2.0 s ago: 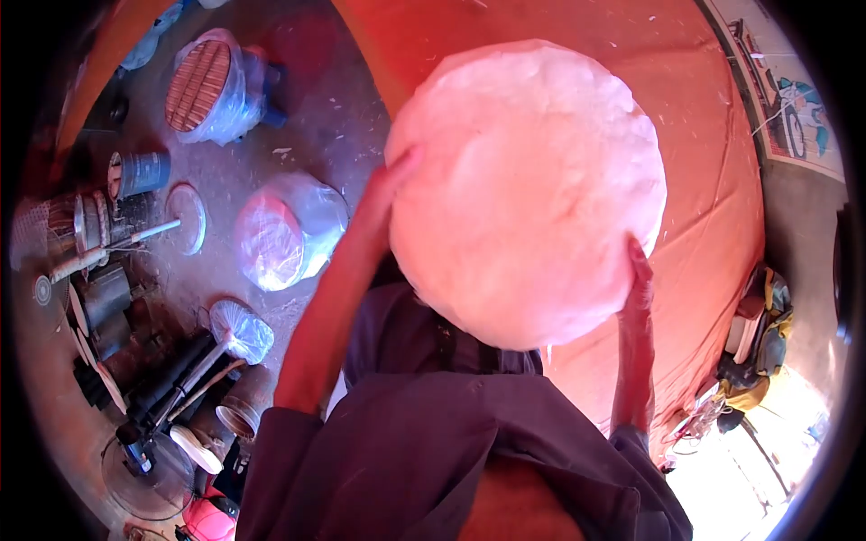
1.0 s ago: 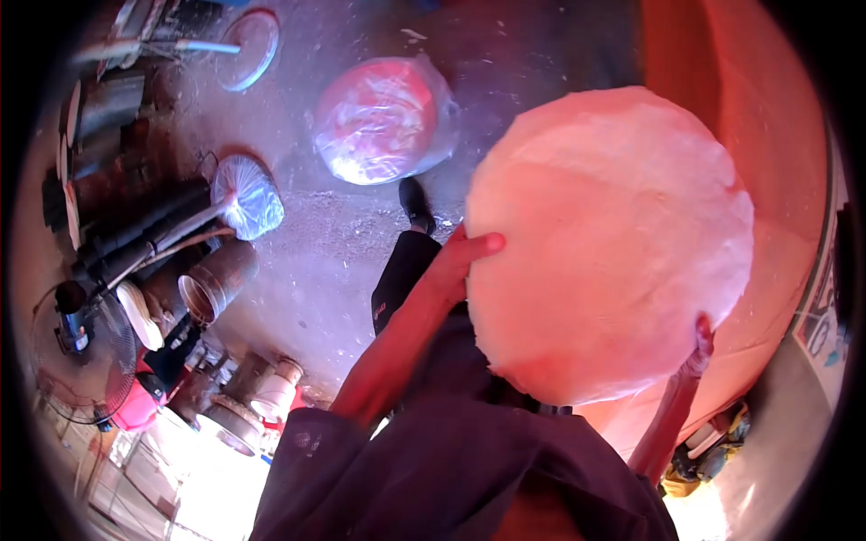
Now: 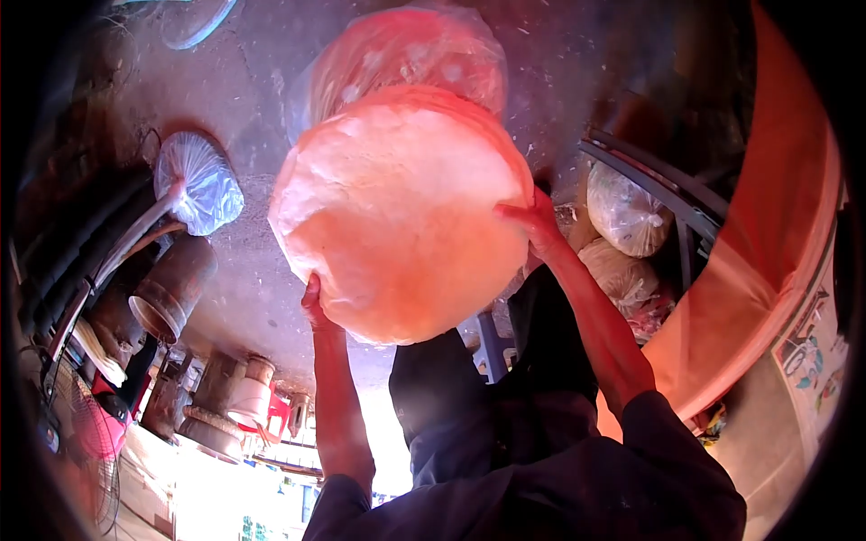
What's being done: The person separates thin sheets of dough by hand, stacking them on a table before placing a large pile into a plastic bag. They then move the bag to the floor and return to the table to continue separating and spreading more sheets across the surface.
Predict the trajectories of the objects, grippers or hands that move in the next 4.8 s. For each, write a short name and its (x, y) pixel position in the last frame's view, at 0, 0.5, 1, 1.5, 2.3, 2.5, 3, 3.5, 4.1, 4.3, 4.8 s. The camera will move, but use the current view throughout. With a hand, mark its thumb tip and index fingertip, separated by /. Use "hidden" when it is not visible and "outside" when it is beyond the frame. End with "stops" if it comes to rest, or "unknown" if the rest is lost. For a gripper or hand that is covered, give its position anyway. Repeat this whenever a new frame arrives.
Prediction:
thick stack of round dough sheets: (402, 216) (422, 241) (399, 126) (394, 116) (405, 101) (408, 99) (408, 98) (407, 98) (405, 98) (405, 101) (410, 114)
large clear plastic bag: (403, 61) (403, 61) (403, 61) (403, 61) (403, 61) (495, 38) (516, 50) (527, 53) (537, 82) (546, 77) (542, 145)
left hand: (310, 277)/(330, 255) (310, 320)/(334, 283) (282, 150)/(305, 137) (284, 180)/(290, 164) (460, 73)/(424, 26) stops
right hand: (500, 207)/(499, 179) (546, 231)/(543, 182) (510, 112)/(503, 100) (496, 94)/(549, 71) (539, 93)/(532, 90) (520, 82)/(512, 95) (539, 92)/(539, 104) (552, 95)/(557, 112) (557, 96)/(535, 110) (571, 101)/(552, 117) (547, 167)/(541, 178)

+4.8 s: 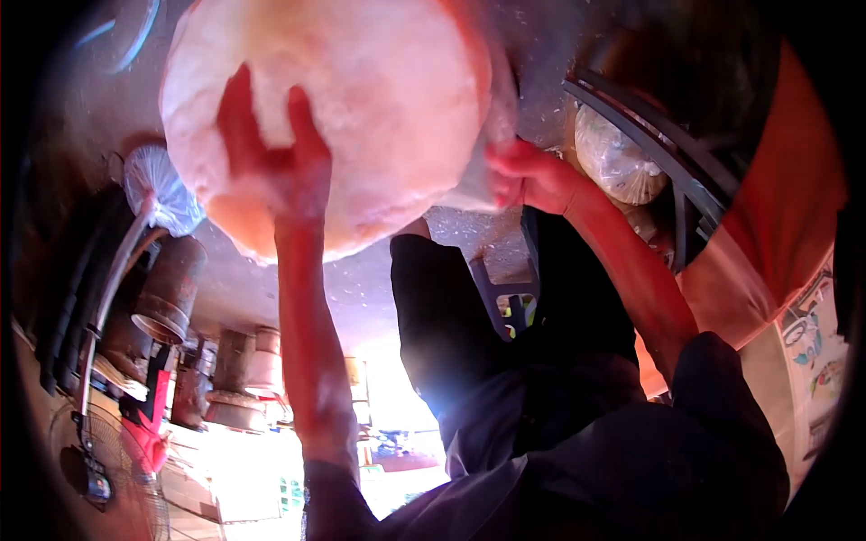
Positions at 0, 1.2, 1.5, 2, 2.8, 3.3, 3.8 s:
thick stack of round dough sheets: (325, 115) (298, 133) stops
large clear plastic bag: (487, 135) (393, 201) (404, 200) (373, 201) (349, 143) (305, 150) (314, 156)
left hand: (298, 103)/(251, 85) (363, 238)/(376, 226) (339, 220)/(336, 196) (300, 238)/(293, 220) (217, 181)/(229, 171) (195, 206)/(199, 197) (153, 204)/(158, 192)
right hand: (500, 155)/(495, 166) (453, 124)/(446, 131) (495, 59)/(500, 81) (496, 21)/(491, 20) outside outside outside

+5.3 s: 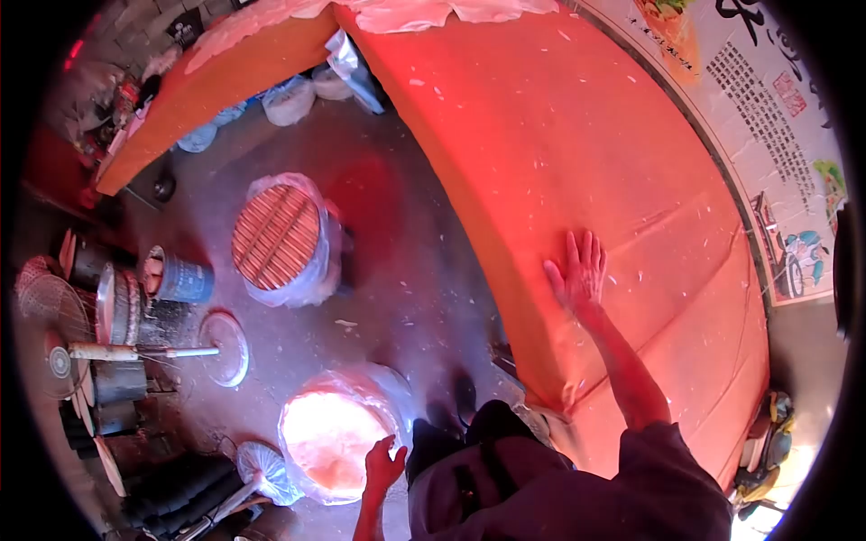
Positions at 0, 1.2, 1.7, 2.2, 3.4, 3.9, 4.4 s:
thin round dough sheet: hidden outside outside outside (460, 21) stops
thin round dough sheet: hidden (401, 13) (401, 13) (404, 12) (479, 44) outside hidden
left hand: (404, 449)/(392, 437) (294, 168)/(296, 167) (333, 44)/(333, 44) (365, 2)/outside outside outside outside
right hand: (551, 263)/(575, 233) (519, 97)/(524, 98) (452, 7)/(456, 6) outside (507, 5)/(514, 10) outside outside

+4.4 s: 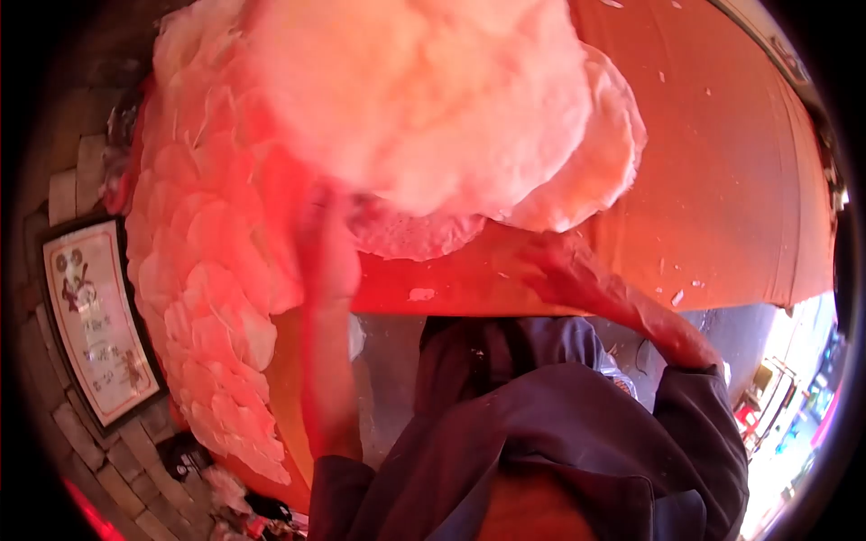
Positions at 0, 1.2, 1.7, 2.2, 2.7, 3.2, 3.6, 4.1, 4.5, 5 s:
thin round dough sheet: (419, 92) (396, 78) (396, 78) hidden hidden hidden hidden hidden hidden hidden
thin round dough sheet: (413, 230) (230, 261) (419, 78) (417, 106) (417, 106) (417, 106) (417, 106) (417, 106) hidden hidden
thin round dough sheet: hidden hidden hidden (311, 109) (301, 101) (356, 135) (473, 15) (558, 85) (558, 85) (562, 57)
thin round dough sheet: hidden hidden hidden hidden hidden (280, 179) (301, 160) (294, 158) (340, 152) (432, 124)
left hand: (338, 184)/(354, 179) (194, 303)/(193, 292) (189, 145)/(194, 111) (340, 166)/(323, 152) (236, 141)/(234, 146) (352, 237)/(349, 216) (332, 237)/(326, 224) (334, 235)/(331, 234) (374, 262)/(371, 249) (293, 176)/(293, 174)

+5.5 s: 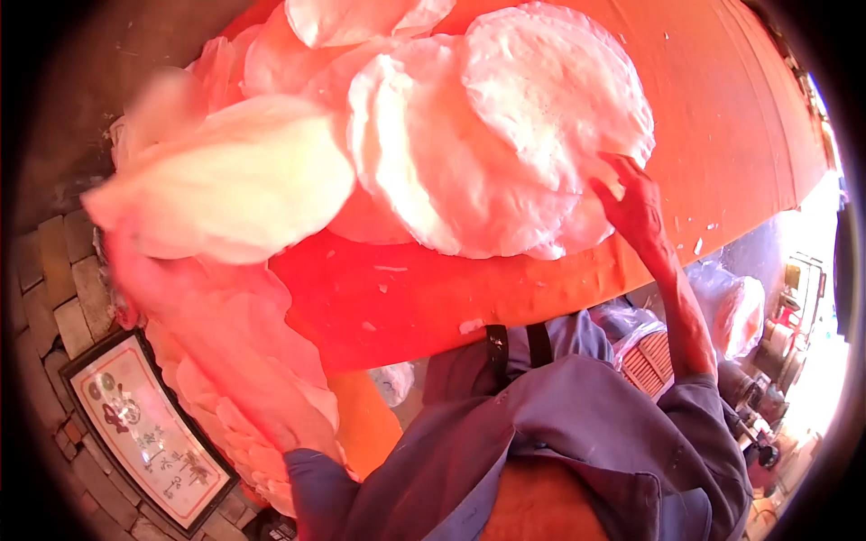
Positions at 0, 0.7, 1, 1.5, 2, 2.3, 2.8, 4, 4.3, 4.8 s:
thin round dough sheet: (227, 183) (518, 115) (518, 115) (518, 115) hidden hidden hidden hidden hidden hidden
thin round dough sheet: hidden (333, 127) (328, 144) (288, 98) (485, 150) (463, 243) stops
thin round dough sheet: hidden hidden hidden hidden (403, 57) (388, 75) (356, 99) (582, 85) (624, 94) (573, 131)
left hand: (127, 210)/(139, 177) (415, 170)/(410, 160) (311, 129)/(293, 127) (217, 51)/(220, 46) (533, 257)/(543, 227) (382, 142)/(367, 121) (281, 113)/(286, 111) (417, 169)/(382, 134) (377, 128)/(360, 122) (331, 29)/(325, 36)
right hand: (596, 181)/(604, 153) (636, 195)/(646, 166) (640, 193)/(648, 165) (640, 191)/(647, 168) (640, 190)/(648, 168) (646, 189)/(650, 171) (521, 243)/(518, 206) (674, 27)/(660, 12) (708, 27)/(697, 14) (660, 179)/(657, 165)

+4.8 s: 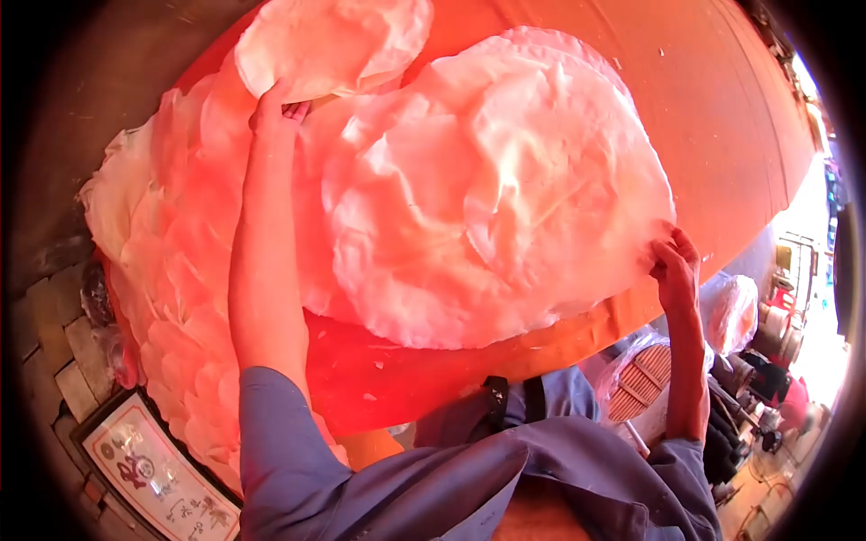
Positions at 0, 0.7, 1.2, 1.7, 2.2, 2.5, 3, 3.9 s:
thin round dough sheet: (336, 43) (375, 227) (319, 285) (302, 284) (309, 277) (327, 269) (502, 108) hidden
thin round dough sheet: hidden hidden hidden hidden hidden hidden (307, 279) (430, 236)
left hand: (289, 80)/(284, 86) (354, 312)/(346, 293) (350, 321)/(352, 319) (335, 309)/(333, 298) (347, 305)/(337, 286) (343, 302)/(327, 284) (272, 364)/(276, 347) (298, 289)/(288, 284)
right hand: (660, 241)/(658, 224) (604, 254)/(620, 224) (382, 320)/(379, 296) (353, 324)/(356, 286) (337, 317)/(331, 277) (338, 300)/(322, 284) (606, 67)/(614, 55) (486, 154)/(486, 129)

